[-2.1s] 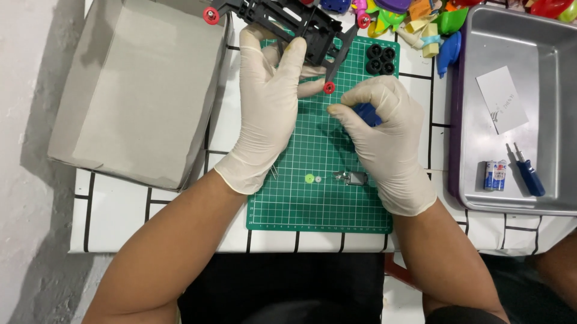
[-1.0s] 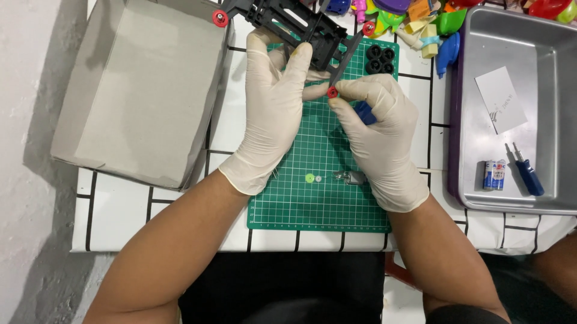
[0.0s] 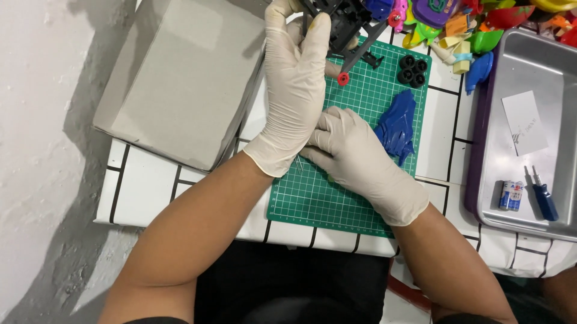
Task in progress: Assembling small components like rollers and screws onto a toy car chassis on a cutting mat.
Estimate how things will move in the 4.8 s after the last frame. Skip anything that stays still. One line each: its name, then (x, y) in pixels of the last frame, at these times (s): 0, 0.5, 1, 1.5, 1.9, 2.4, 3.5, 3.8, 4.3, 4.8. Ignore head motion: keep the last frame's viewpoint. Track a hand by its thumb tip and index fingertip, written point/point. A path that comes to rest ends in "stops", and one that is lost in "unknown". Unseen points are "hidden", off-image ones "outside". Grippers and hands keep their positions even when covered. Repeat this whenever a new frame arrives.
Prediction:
black toy car chassis with red rollers: (337, 16) (342, 13) (353, 20) (358, 23) (359, 23) (358, 28) (351, 29) stops
left hand: (323, 21)/outside (332, 26)/(319, 5) (360, 51)/(341, 22) (366, 56)/(347, 25) (366, 56)/(348, 27) (366, 60)/(346, 29) (363, 62)/(335, 30) (358, 55)/(337, 33) (362, 59)/(343, 30) (361, 56)/(343, 35)
right hand: (297, 146)/(300, 139) (305, 143)/(311, 144) (376, 101)/(382, 99) (374, 102)/(378, 100) (372, 103)/(377, 100) (371, 98)/(374, 100) (369, 95)/(374, 99) (370, 101)/(385, 90) (368, 100)/(370, 99) (367, 99)/(371, 102)

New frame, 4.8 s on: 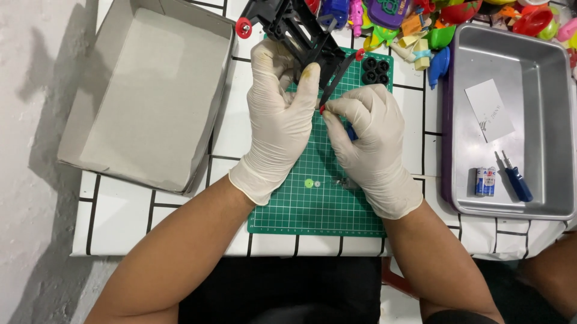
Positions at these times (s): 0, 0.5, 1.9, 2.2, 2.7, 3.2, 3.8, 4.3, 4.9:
black toy car chassis with red rollers: (299, 38) (309, 34) (354, 84) (340, 104) (330, 113) (323, 114) stops
left hand: (314, 67)/(294, 48) (309, 64)/(297, 36) (333, 102)/(347, 52) (305, 109)/(317, 82) (302, 116)/(311, 101) (296, 126)/(302, 116) (295, 129)/(301, 120) stops
right hand: (328, 106)/(331, 108) (380, 98)/(391, 75) (347, 98)/(360, 71) (343, 111)/(349, 87) (341, 131)/(341, 110) (336, 137)/(335, 119) stops

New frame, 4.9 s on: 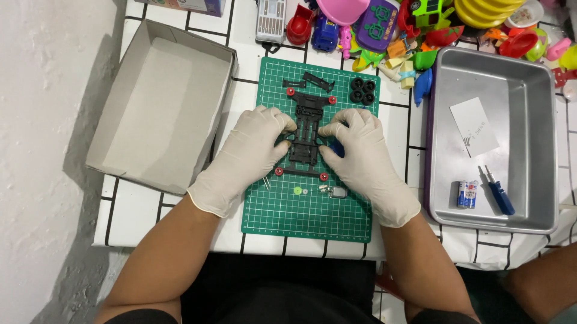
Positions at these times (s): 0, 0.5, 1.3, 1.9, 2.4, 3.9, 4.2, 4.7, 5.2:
small metal contact clip: (324, 188) (324, 188) (324, 188) (324, 188) (324, 188) (324, 188) (324, 189) (326, 191) (332, 144)
left hand: (286, 144)/(291, 136) (286, 143)/(289, 135) (286, 144)/(290, 134) (288, 129)/(296, 111) (303, 124)/(304, 121) (302, 126)/(305, 122) (302, 127)/(305, 124) (302, 128)/(306, 125) (313, 134)/(314, 127)
right hand: (325, 150)/(323, 136) (324, 149)/(323, 136) (324, 151)/(322, 136) (355, 134)/(347, 136) (342, 206)/(346, 183) (330, 198)/(332, 187) (330, 194)/(328, 186) (334, 195)/(336, 189) (328, 147)/(332, 141)

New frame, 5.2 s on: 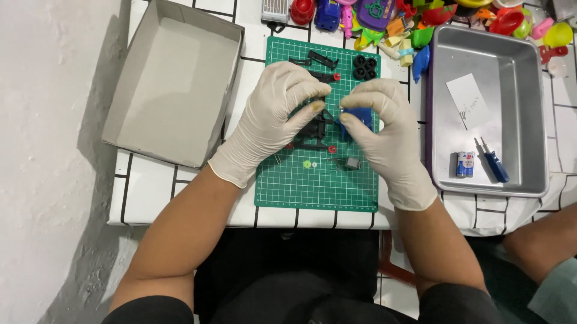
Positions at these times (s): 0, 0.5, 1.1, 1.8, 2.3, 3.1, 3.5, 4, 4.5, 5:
small metal contact clip: (343, 110) (325, 99) (329, 108) (322, 112) (306, 119) stops
left hand: (326, 98)/(328, 90) (322, 94)/(328, 89) (328, 103)/(330, 102) (305, 97)/(310, 87) (291, 107)/(294, 110) (290, 108)/(292, 112) (291, 108)/(296, 109) stops
right hand: (339, 112)/(344, 105) (323, 102)/(328, 92) (329, 108)/(331, 102) (324, 111)/(325, 108) (310, 118)/(313, 123) (311, 115)/(312, 117) (310, 115)/(307, 106) (306, 119)/(305, 113) stops

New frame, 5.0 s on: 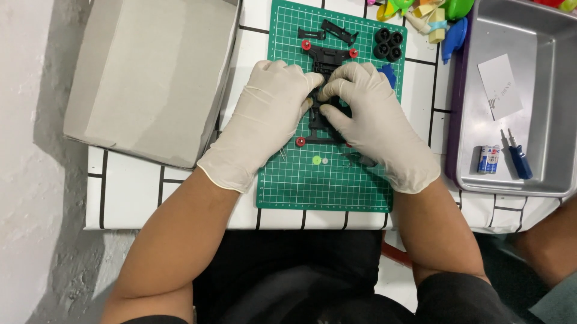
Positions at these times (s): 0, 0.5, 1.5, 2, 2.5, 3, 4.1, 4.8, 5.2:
small metal contact clip: (350, 158) (350, 158) (350, 158) (350, 158) (350, 158) (343, 154) (351, 75) (348, 89) (355, 96)
left hand: (306, 96)/(311, 95) (306, 96)/(313, 91) (307, 96)/(321, 85) (309, 94)/(323, 79) (339, 86)/(339, 76) (342, 88)/(343, 81) (354, 84)/(358, 65) (360, 78)/(362, 67) (349, 75)/(356, 66)
right hand: (324, 109)/(322, 100) (330, 104)/(326, 86) (350, 109)/(324, 95) (366, 85)/(356, 77) (367, 107)/(364, 104) (344, 158)/(354, 158) (354, 71)/(350, 68) (352, 88)/(365, 75) (362, 85)/(368, 87)

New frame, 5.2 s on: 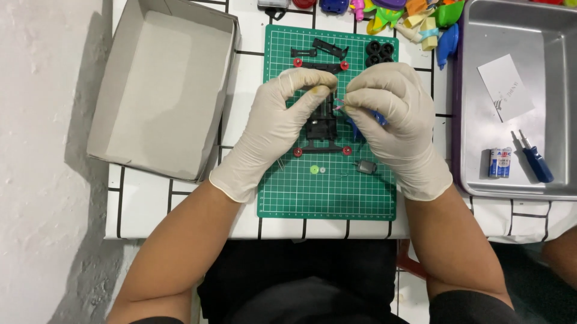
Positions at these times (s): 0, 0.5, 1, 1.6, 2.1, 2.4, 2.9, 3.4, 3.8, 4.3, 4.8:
small metal contact clip: (339, 107) (327, 122) (322, 121) (322, 121) (323, 120) (322, 119) (326, 121) stops
left hand: (329, 89)/(335, 80) (316, 131)/(317, 92) (317, 140)/(313, 112) (320, 140)/(310, 114) (318, 140)/(305, 117) (318, 141)/(311, 113) (317, 140)/(306, 116) (318, 139)/(308, 118) (319, 138)/(309, 117) (320, 139)/(319, 114) (319, 140)/(319, 109)
right hand: (341, 97)/(347, 98) (333, 123)/(334, 127) (328, 121)/(329, 126) (329, 122)/(328, 125) (332, 122)/(327, 122) (337, 115)/(325, 107) (325, 127)/(324, 111) (340, 117)/(326, 112) (340, 119)/(326, 113) (347, 110)/(333, 106) (352, 101)/(337, 93)

